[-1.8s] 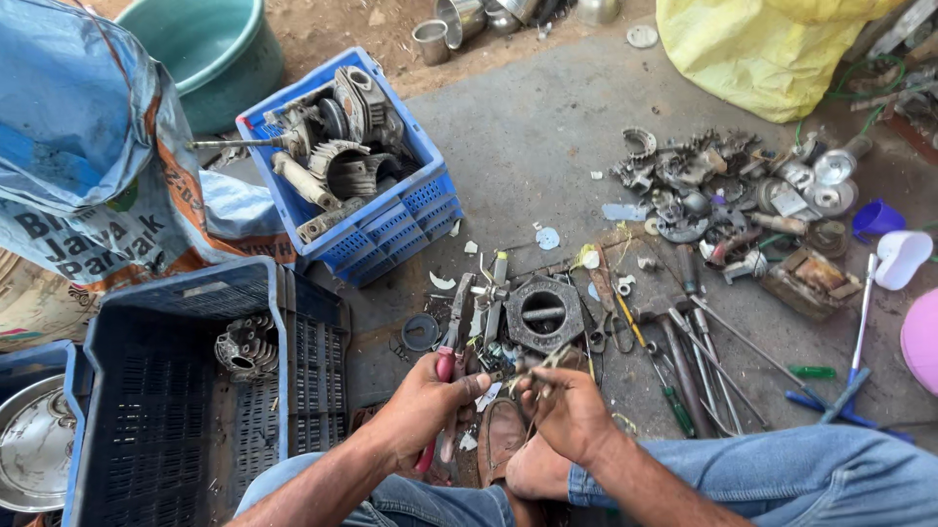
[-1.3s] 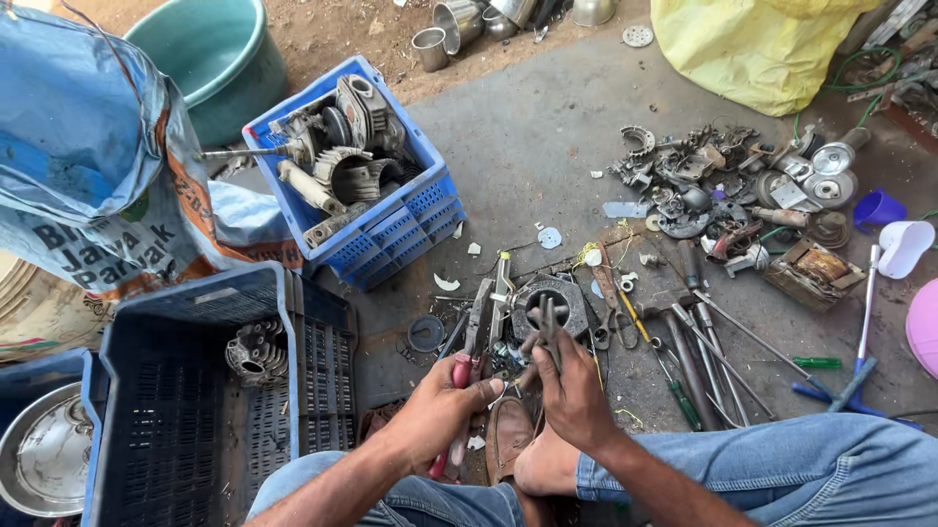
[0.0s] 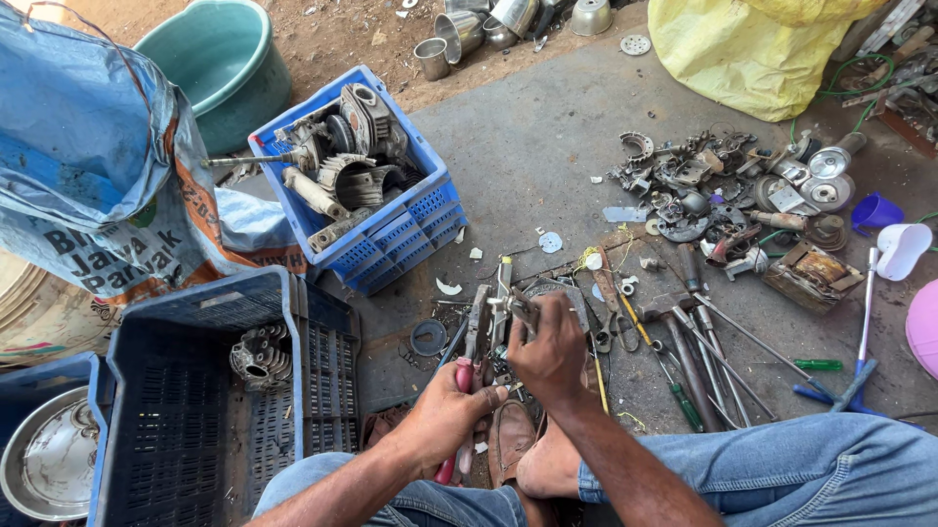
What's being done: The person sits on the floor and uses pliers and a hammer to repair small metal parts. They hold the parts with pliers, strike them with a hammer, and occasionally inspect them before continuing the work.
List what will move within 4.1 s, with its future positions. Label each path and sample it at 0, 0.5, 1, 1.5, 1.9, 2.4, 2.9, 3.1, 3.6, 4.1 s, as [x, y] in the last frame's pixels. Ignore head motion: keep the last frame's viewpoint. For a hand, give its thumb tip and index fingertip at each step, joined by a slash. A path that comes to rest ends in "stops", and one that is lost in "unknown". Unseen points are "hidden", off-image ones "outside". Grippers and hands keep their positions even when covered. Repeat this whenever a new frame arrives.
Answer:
red-handled pliers: [469, 356] [459, 341] [455, 322] [443, 314] [462, 372] [463, 332] [457, 334] [463, 339] [464, 343] [468, 345]
silver pliers: [528, 318] [510, 311] [512, 298] [529, 310] [574, 386] [564, 363] [557, 321] [535, 296] stops
small cross-shaped metal blade assembly: [498, 303] [488, 291] [493, 276] [504, 286] [534, 378] [498, 290] [488, 266] [495, 277] [501, 284] [503, 289]
left hand: [506, 391]/[495, 397] [483, 373]/[473, 362] [462, 340]/[449, 328] [430, 322]/[421, 306] [447, 344]/[441, 328] [472, 354]/[454, 343] [494, 368]/[477, 379] [498, 374]/[483, 378] [501, 382]/[485, 377] [504, 388]/[491, 390]
right hand: [520, 310]/[534, 306] [501, 317]/[510, 313] [488, 320]/[497, 317] [503, 354]/[516, 359] [587, 444]/[602, 453] [552, 407]/[529, 383] [550, 325]/[547, 295] [546, 313]/[547, 261] [543, 316]/[553, 257] [531, 306]/[543, 286]

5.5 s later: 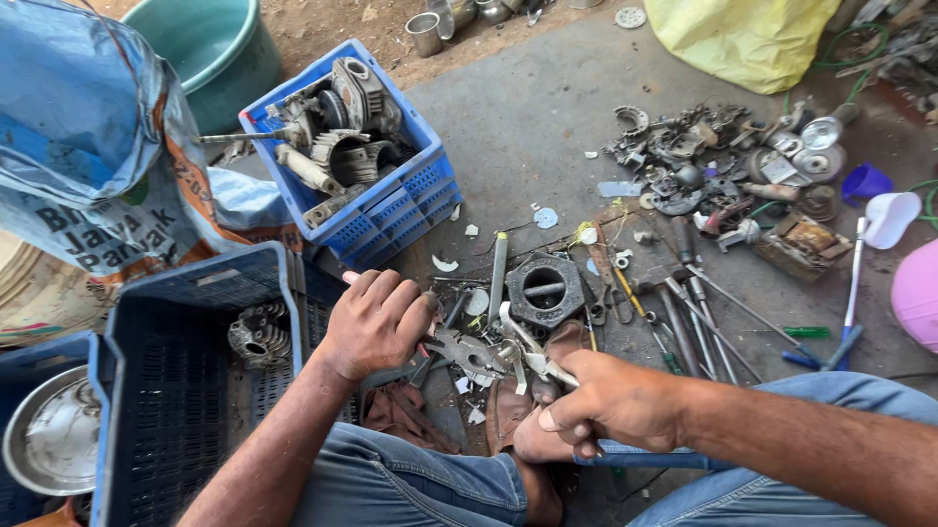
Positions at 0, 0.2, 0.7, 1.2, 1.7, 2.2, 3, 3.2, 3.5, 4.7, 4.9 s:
red-handled pliers: [443, 343] [455, 329] [458, 341] [447, 321] [457, 310] [462, 324] [469, 317] [466, 315] [468, 299] [474, 314] [472, 317]
silver pliers: [545, 365] [557, 356] [552, 364] [555, 333] [542, 280] [533, 278] [522, 282] [525, 279] [534, 290] [546, 321] [540, 332]
small cross-shaped metal blade assembly: [513, 351] [528, 333] [529, 341] [511, 311] [499, 263] [501, 274] [500, 264] [501, 264] [515, 264] [531, 293] [530, 301]
left hand: [428, 310]/[423, 297] [444, 323]/[438, 296] [444, 320]/[438, 305] [429, 310]/[421, 292] [491, 350]/[477, 342] [501, 360]/[485, 360] [495, 351]/[497, 334] [485, 343]/[479, 326] [464, 320]/[452, 313] [462, 335]/[452, 315] [459, 341]/[448, 315]
right hand: [546, 415]/[548, 399] [567, 415]/[543, 395] [559, 404]/[532, 386] [553, 363]/[536, 351] [542, 292]/[560, 242] [540, 285]/[554, 241] [510, 288]/[529, 281] [510, 296]/[526, 288] [502, 318]/[516, 310] [535, 351]/[527, 328] [534, 359]/[515, 334]

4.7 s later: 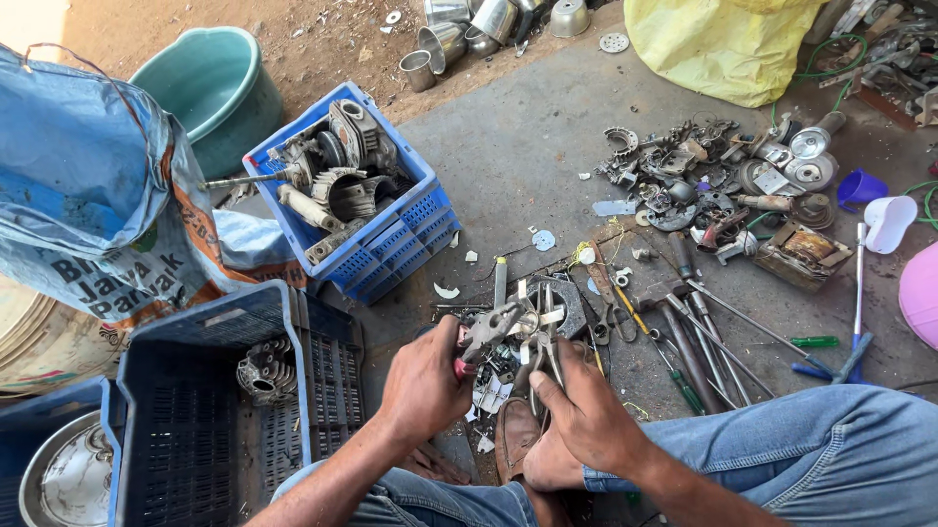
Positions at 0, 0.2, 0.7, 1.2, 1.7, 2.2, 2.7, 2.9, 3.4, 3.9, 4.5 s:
red-handled pliers: [475, 341] [474, 345] [468, 343] [465, 342] [465, 337] [461, 337] [459, 339] [457, 335] [475, 445] [442, 341] [480, 358]
silver pliers: [547, 346] [541, 357] [538, 360] [534, 363] [533, 344] [520, 338] [519, 339] [519, 343] [599, 492] [624, 345] [616, 368]
small cross-shaped metal blade assembly: [531, 318] [529, 326] [527, 322] [521, 320] [510, 305] [504, 299] [507, 302] [508, 305] [546, 483] [472, 305] [534, 319]
left hand: [464, 363]/[453, 343] [462, 369]/[450, 344] [449, 363]/[442, 336] [444, 364]/[437, 338] [458, 363]/[444, 342] [458, 358]/[445, 345] [457, 361]/[442, 342] [443, 356]/[433, 339] [462, 403]/[454, 394] [460, 366]/[448, 351] [496, 393]/[490, 369]
right hand: [537, 376]/[529, 353] [537, 385]/[517, 360] [537, 391]/[510, 363] [533, 398]/[506, 366] [520, 375]/[501, 345] [506, 367]/[496, 333] [502, 370]/[492, 339] [500, 375]/[489, 361] [636, 498]/[614, 525] [629, 368]/[641, 367] [536, 333]/[553, 319]

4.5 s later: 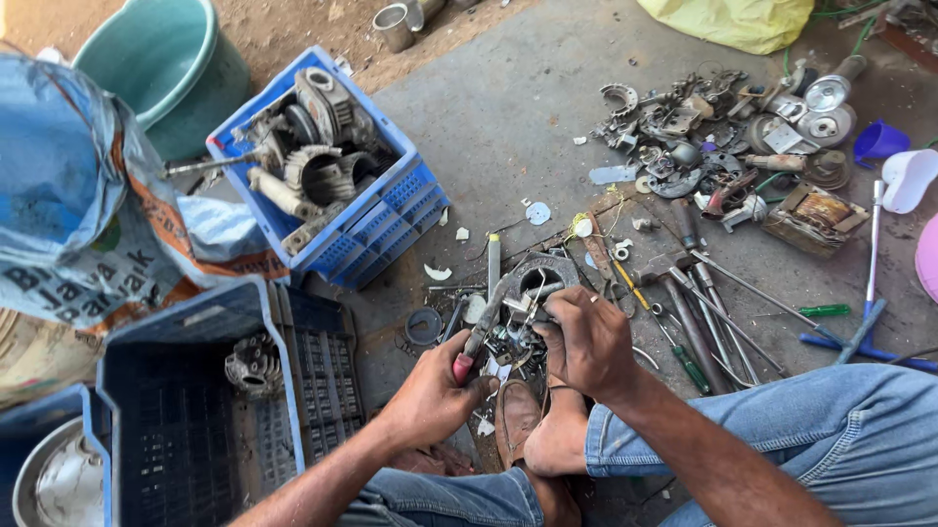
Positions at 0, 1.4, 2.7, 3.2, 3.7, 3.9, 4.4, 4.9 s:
red-handled pliers: [473, 347] [463, 336] [456, 326] [453, 323] [449, 320] [442, 316] [438, 317] [422, 311]
small cross-shaped metal blade assembly: [529, 305] [517, 304] [502, 285] [497, 283] [518, 287] [511, 297] [480, 337] [501, 338]
left hand: [492, 383]/[484, 358] [479, 365]/[457, 350] [487, 362]/[469, 345] [486, 359]/[469, 342] [482, 357]/[468, 345] [482, 348]/[467, 337] [497, 364]/[481, 324] [484, 343]/[460, 319]
right hand: [532, 321]/[549, 305] [546, 327]/[535, 326] [529, 276]/[518, 316] [523, 287]/[516, 295] [536, 279]/[518, 290] [529, 294]/[515, 303] [489, 347]/[497, 332] [513, 323]/[514, 327]

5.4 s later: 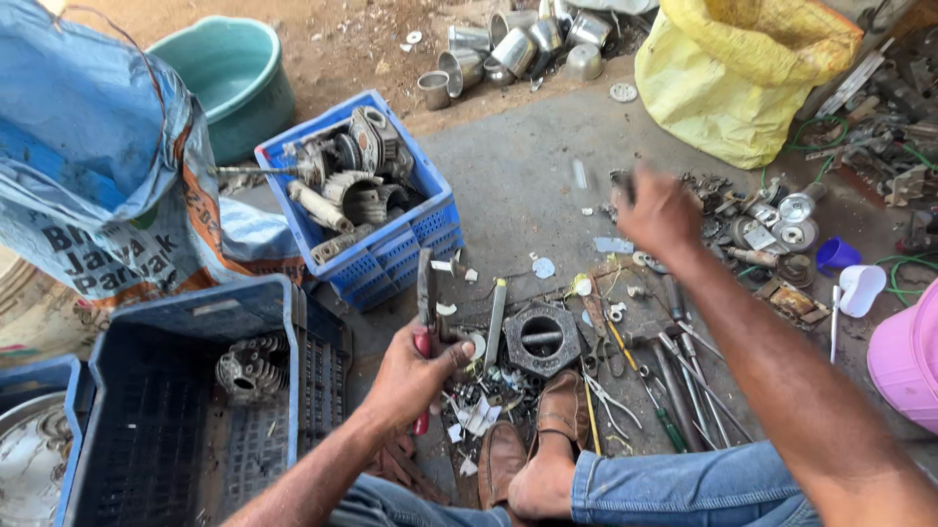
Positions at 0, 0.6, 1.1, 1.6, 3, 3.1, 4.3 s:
red-handled pliers: [425, 325] [468, 359] [483, 387] [474, 373] [425, 343] [424, 342] [404, 360]
small cross-shaped metal blade assembly: [506, 348] [511, 321] [538, 349] [524, 347] hidden hidden hidden
left hand: [472, 347]/[461, 344] [497, 395]/[484, 400] [504, 423]/[491, 423] [468, 404]/[459, 399] [446, 375]/[440, 372] [447, 373]/[441, 372] [415, 380]/[387, 381]
right hand: [620, 207]/[629, 202] [529, 365]/[531, 353] [528, 364]/[545, 333] [522, 358]/[527, 341] [643, 384]/[641, 357] [643, 386]/[641, 358] [678, 363]/[671, 344]

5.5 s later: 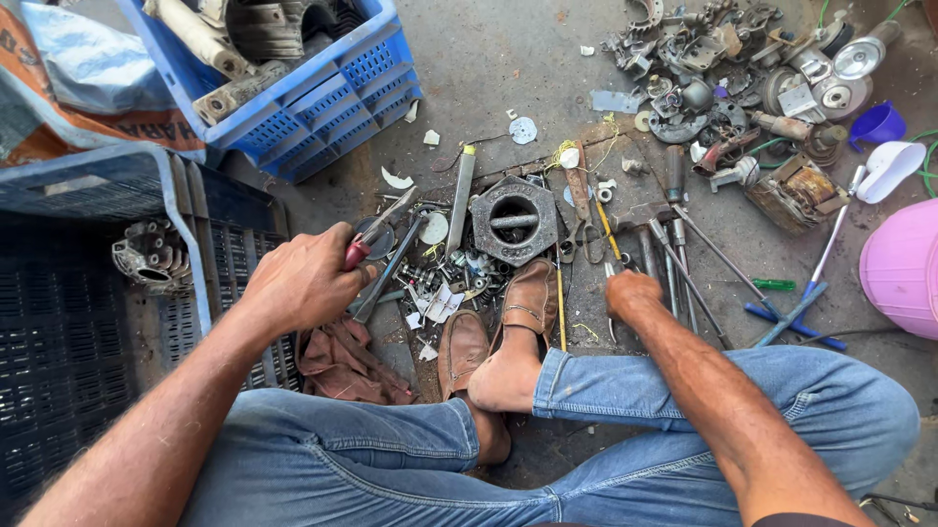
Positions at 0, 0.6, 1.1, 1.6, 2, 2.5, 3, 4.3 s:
red-handled pliers: [362, 244] [363, 244] [381, 238] [378, 239] [378, 234] [414, 223] [403, 220] [442, 259]
silver pliers: [619, 290] [621, 311] stops
flat grey metal bar: [460, 199] [460, 199] [460, 199] [460, 199] [458, 208] [579, 249] [539, 301] [533, 337]
small pale green round part: [432, 227] [432, 227] [432, 227] [432, 227] [432, 227] [483, 251] [452, 257] [485, 282]
left hand: [375, 271]/[344, 261] [370, 268]/[345, 257] [397, 270]/[381, 270] [401, 264]/[406, 266] [397, 254]/[386, 260] [433, 241]/[436, 246] [459, 269]/[433, 255] [477, 295]/[452, 278]
right hand: [615, 305]/[619, 295] [591, 291]/[606, 278] [548, 237]/[555, 222] [460, 166]/[495, 149] [480, 176]/[492, 157] [651, 225]/[625, 235] [584, 298]/[569, 294] [535, 364]/[528, 357]

